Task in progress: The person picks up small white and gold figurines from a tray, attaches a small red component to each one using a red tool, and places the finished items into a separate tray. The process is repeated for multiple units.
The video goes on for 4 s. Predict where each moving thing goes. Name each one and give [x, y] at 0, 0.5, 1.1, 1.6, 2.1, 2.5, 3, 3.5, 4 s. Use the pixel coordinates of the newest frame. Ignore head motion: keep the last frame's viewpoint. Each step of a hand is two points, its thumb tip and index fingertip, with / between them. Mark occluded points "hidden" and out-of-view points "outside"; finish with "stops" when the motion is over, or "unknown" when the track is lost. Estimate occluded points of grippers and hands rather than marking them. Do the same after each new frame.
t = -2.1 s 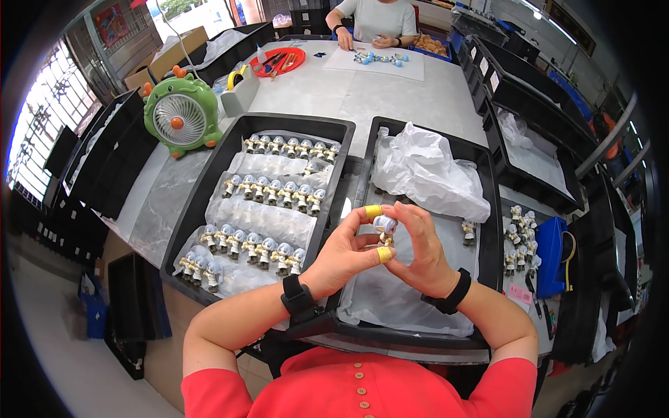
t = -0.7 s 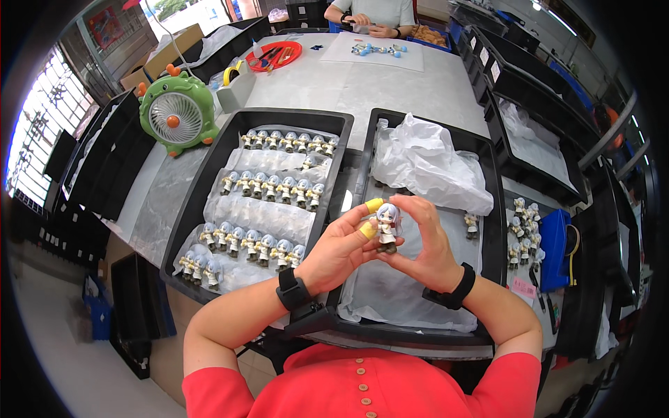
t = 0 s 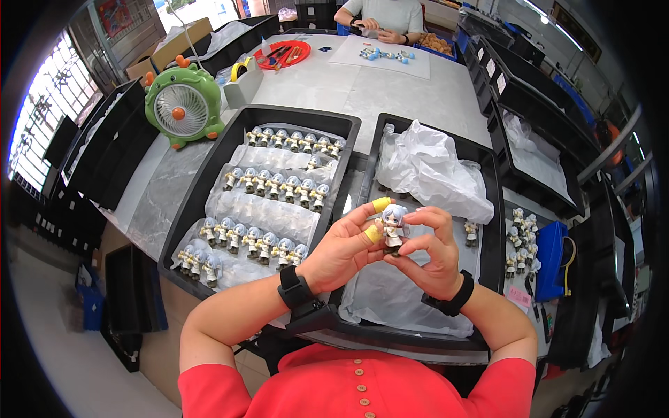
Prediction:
white and gold figurine: [393, 228] [396, 231] [390, 235] [390, 234] [388, 234] [379, 233] [380, 240] [391, 242] [397, 246]
flat red tool: hidden hidden hidden hidden hidden [501, 290] [501, 290] [524, 270] [415, 260]
left hand: [378, 223]/[390, 201] [389, 239]/[397, 206] [388, 249]/[396, 209] [389, 248]/[398, 209] [385, 243]/[398, 211] [372, 232]/[384, 210] [377, 243]/[385, 213] [383, 233]/[398, 218] [396, 238]/[404, 221]
right hand: [391, 258]/[403, 245] [391, 257]/[403, 204] unknown

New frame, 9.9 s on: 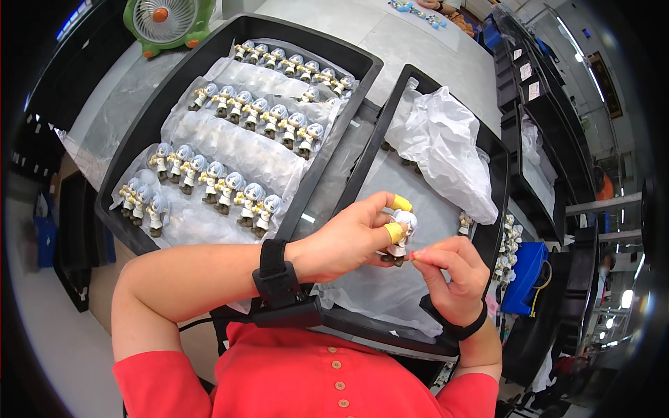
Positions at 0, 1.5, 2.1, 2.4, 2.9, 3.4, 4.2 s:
flat red tool: [413, 255] [449, 247] [435, 249] [435, 251] [438, 250] [436, 253] [444, 252]
left hand: [406, 227]/[409, 214] [397, 251]/[400, 206] [393, 259]/[404, 214] stops
right hand: [417, 260]/[419, 254] [426, 244]/[431, 236] [418, 245]/[422, 240] [417, 248]/[419, 244] [420, 248]/[424, 243] [420, 247]/[422, 243] [428, 248]/[431, 243]

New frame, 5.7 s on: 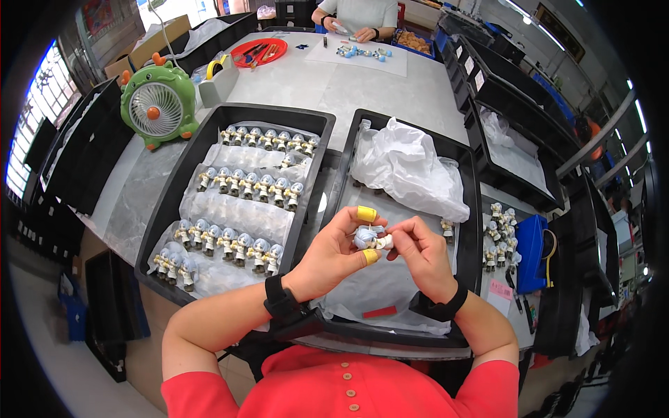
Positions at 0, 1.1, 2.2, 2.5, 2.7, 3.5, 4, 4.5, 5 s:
white and gold figurine: [374, 239] [378, 222] [376, 237] [375, 232] [376, 232] [381, 233] [384, 230] [379, 233] [380, 223]
left hand: [378, 253]/[376, 217] [357, 211]/[364, 203] [356, 213]/[382, 212] [353, 210]/[379, 209] [353, 209]/[379, 207] [360, 215]/[380, 202] [370, 227]/[384, 210] [362, 216]/[378, 205] [380, 232]/[384, 195]
right hand: [396, 235]/[391, 233] [389, 246]/[395, 229] [374, 265]/[394, 240] [380, 260]/[397, 238] [380, 258]/[396, 239] [383, 252]/[399, 227] [387, 245]/[396, 227] [377, 259]/[391, 242] [384, 252]/[389, 230]

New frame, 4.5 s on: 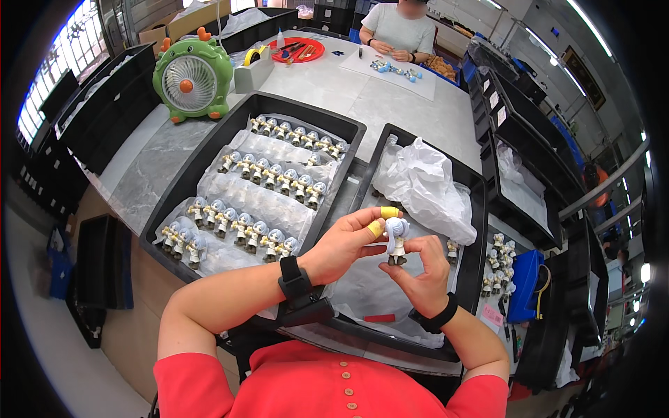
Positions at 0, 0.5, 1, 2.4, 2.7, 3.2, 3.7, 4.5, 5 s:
white and gold figurine: [396, 240] [398, 231] [328, 197] [208, 259] stops
left hand: [383, 222]/[397, 215] [396, 240]/[404, 206] [324, 213]/[332, 181] [203, 238]/[219, 221] [255, 245]/[266, 226] [423, 275]/[433, 262] [389, 238]/[396, 229] [402, 260]/[409, 253] [401, 256]/[407, 250]
right hand: [387, 265]/[404, 250] [395, 260]/[402, 240] [406, 250]/[404, 233] [397, 247]/[395, 239] [394, 245]/[393, 238] [382, 270]/[380, 251] [389, 282]/[384, 278] [384, 306]/[386, 297] [407, 373]/[421, 359]

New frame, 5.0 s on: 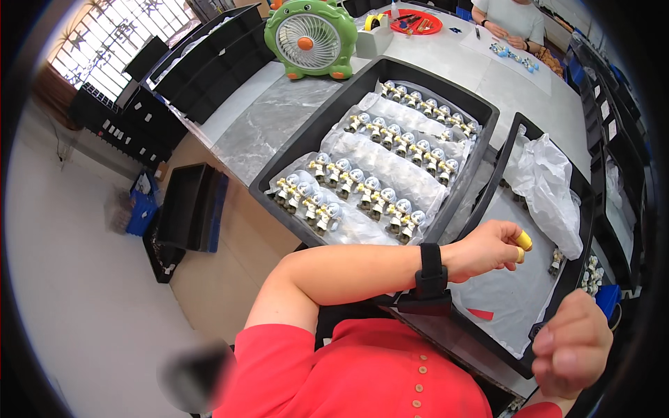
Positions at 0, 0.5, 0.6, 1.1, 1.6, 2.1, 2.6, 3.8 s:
white and gold figurine: [556, 260] [556, 260] [556, 260] [556, 260] [556, 260] [556, 260] hidden [516, 232]
left hand: [523, 255]/[527, 250] [524, 265]/[530, 261] [524, 269]/[530, 265] [523, 285]/[526, 280] [520, 244]/[526, 230] [512, 213]/[513, 199] [521, 245]/[527, 238] [517, 239]/[518, 214]

